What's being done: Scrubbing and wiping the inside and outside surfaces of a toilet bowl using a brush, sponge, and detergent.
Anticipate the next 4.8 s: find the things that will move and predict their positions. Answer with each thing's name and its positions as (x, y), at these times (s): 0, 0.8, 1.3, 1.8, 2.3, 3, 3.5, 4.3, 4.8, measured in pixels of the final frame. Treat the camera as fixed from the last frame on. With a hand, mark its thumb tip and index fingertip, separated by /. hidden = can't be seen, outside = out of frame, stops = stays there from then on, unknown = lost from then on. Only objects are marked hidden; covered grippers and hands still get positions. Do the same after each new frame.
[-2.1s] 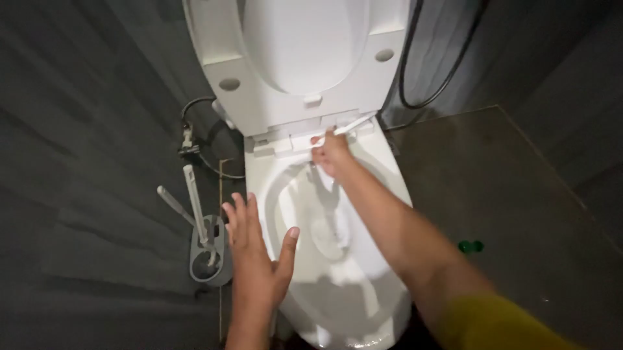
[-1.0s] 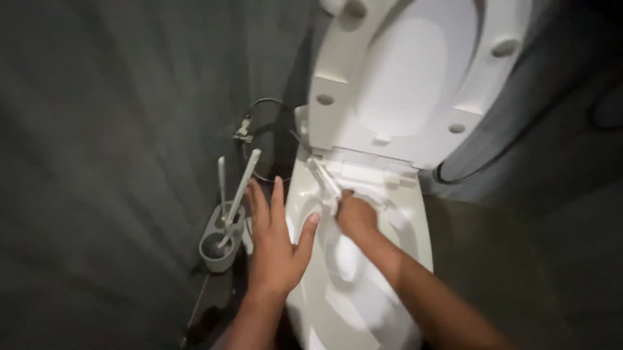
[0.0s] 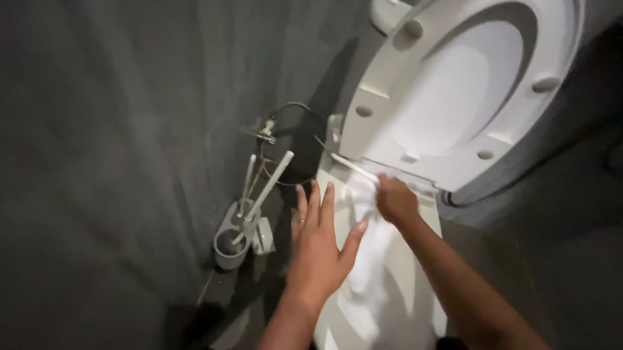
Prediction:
small white scrub brush: (361, 172) (371, 174) (360, 176) (378, 184) (383, 186) (342, 188) (363, 201) (361, 196) (355, 194)
left hand: (364, 224)/(327, 185) (362, 220)/(327, 179) (360, 218)/(322, 177) (362, 219)/(323, 178) (364, 220)/(325, 176) (359, 220)/(322, 178) (358, 215)/(317, 176) (351, 217)/(313, 177) (353, 217)/(314, 178)
right hand: (378, 183)/(380, 181) (385, 185)/(388, 183) (373, 188)/(376, 185) (397, 198)/(397, 195) (399, 199)/(400, 188) (361, 204)/(361, 200) (383, 224)/(383, 214) (377, 216)/(376, 208) (374, 217)/(373, 205)

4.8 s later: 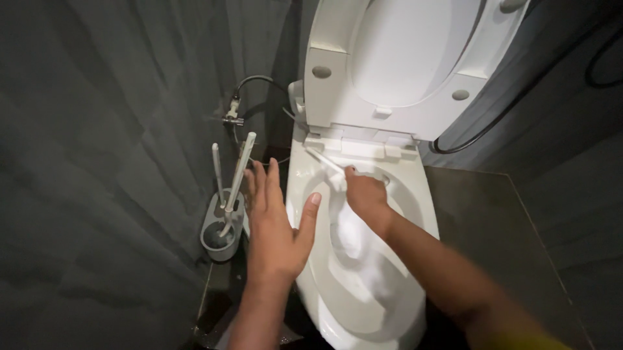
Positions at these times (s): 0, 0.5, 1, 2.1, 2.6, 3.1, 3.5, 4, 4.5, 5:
small white scrub brush: (332, 164) (343, 167) (331, 165) (310, 162) (392, 176) (394, 175) (350, 169) (436, 167) (374, 164) (357, 164)
left hand: (315, 196)/(269, 161) (315, 198)/(268, 162) (317, 198)/(267, 162) (315, 197)/(267, 162) (316, 195)/(266, 163) (316, 196)/(269, 163) (315, 197)/(267, 164) (312, 193)/(261, 163) (309, 193)/(260, 160) (305, 188)/(254, 158)
right hand: (355, 184)/(352, 173) (364, 182)/(362, 175) (350, 180)/(351, 178) (323, 186)/(327, 176) (413, 187)/(412, 182) (413, 188)/(414, 178) (375, 174)/(383, 189) (446, 186)/(453, 187) (381, 182)/(387, 188) (355, 180)/(350, 193)

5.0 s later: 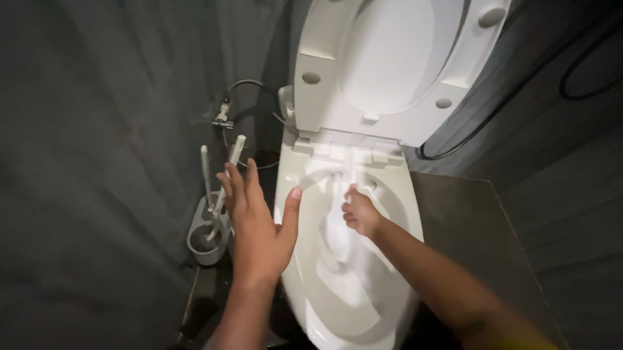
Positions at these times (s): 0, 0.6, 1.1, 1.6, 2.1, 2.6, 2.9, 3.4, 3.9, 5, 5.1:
small white scrub brush: (350, 169) (327, 145) (371, 152) (424, 161) (425, 139) (460, 112) (481, 102) (474, 109) (487, 117) (462, 113) (487, 116)
right hand: (348, 185)/(343, 198) (342, 156)/(348, 154) (387, 164)/(393, 164) (442, 177)/(447, 175) (425, 164)/(419, 171) (463, 134)/(465, 140) (479, 123)/(477, 135) (476, 129)/(471, 146) (489, 143)/(495, 145) (449, 136)/(446, 142) (474, 141)/(474, 147)

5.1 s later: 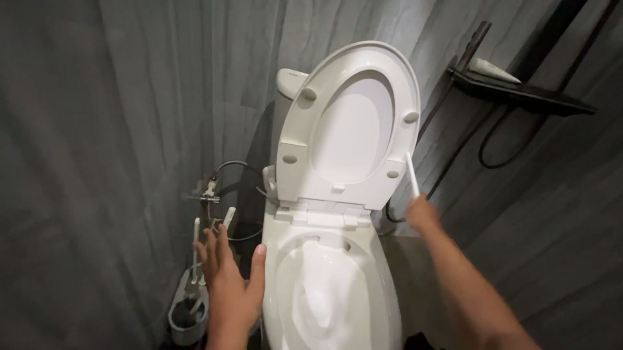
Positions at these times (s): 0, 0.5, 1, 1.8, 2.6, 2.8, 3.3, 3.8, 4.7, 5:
small white scrub brush: (413, 179) (393, 175) (401, 168) (419, 130) (356, 69) (350, 72) (342, 74) (313, 122) (313, 142) (300, 148)
left hand: (262, 249)/(219, 227) (262, 247)/(217, 228) (258, 246)/(214, 224) (258, 249)/(214, 229) (264, 242)/(220, 222) (263, 242)/(218, 221) (296, 260)/(263, 220) (291, 251)/(254, 213) (287, 248)/(250, 213) (286, 245)/(248, 213)
right hand: (408, 199)/(409, 204) (388, 190)/(389, 196) (393, 186)/(398, 188) (416, 153)/(423, 154) (354, 90)/(357, 98) (355, 88)/(362, 87) (340, 104)/(347, 94) (334, 136)/(337, 130) (319, 150)/(335, 159) (305, 157)/(308, 174)

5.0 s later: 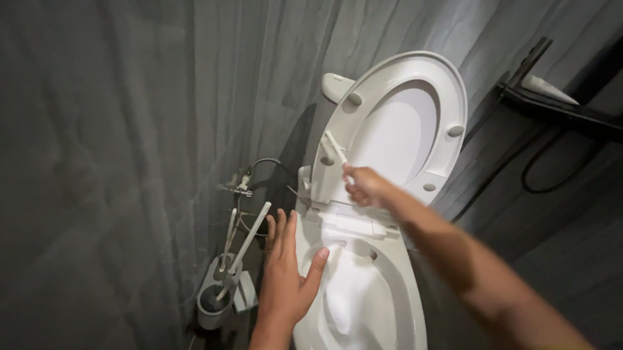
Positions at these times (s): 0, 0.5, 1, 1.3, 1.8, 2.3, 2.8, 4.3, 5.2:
small white scrub brush: (340, 156) (325, 162) (329, 170) (340, 168) (352, 197) (360, 187) (366, 190) (415, 314) (419, 241)
left hand: (325, 250)/(290, 213) (315, 247)/(278, 212) (311, 246)/(275, 211) (311, 246)/(274, 212) (311, 246)/(273, 212) (313, 244)/(277, 210) (314, 243)/(278, 209) (289, 261)/(255, 232) (329, 263)/(305, 231)
right hand: (344, 165)/(345, 182) (319, 175)/(315, 185) (320, 186)/(315, 191) (340, 185)/(347, 180) (372, 206)/(370, 199) (384, 188)/(379, 182) (389, 186)/(382, 180) (436, 329)/(440, 334) (439, 261)/(431, 246)

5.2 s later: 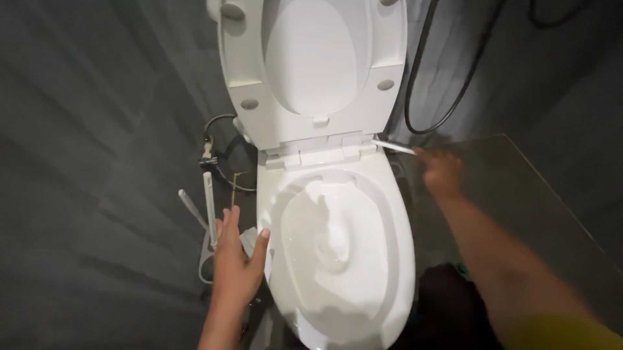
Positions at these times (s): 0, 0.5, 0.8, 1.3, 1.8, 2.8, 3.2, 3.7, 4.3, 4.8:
small white scrub brush: (399, 149) (382, 156) (362, 158) (348, 164) (338, 157) (265, 179) (315, 155) (320, 151) (270, 161) (262, 136)
left hand: (267, 233)/(235, 210) (267, 227)/(237, 206) (269, 226)/(236, 203) (269, 226)/(235, 205) (259, 228)/(225, 210) (256, 226)/(222, 209) (256, 224)/(222, 208) (255, 221)/(221, 203) (235, 221)/(196, 207) (233, 221)/(195, 207)
right hand: (426, 163)/(414, 149) (382, 176)/(378, 170) (351, 160)/(344, 164) (335, 164)/(329, 170) (327, 156)/(321, 162) (282, 187)/(285, 183) (334, 161)/(335, 158) (339, 154)/(343, 153) (295, 177)/(304, 174) (281, 140)/(278, 128)

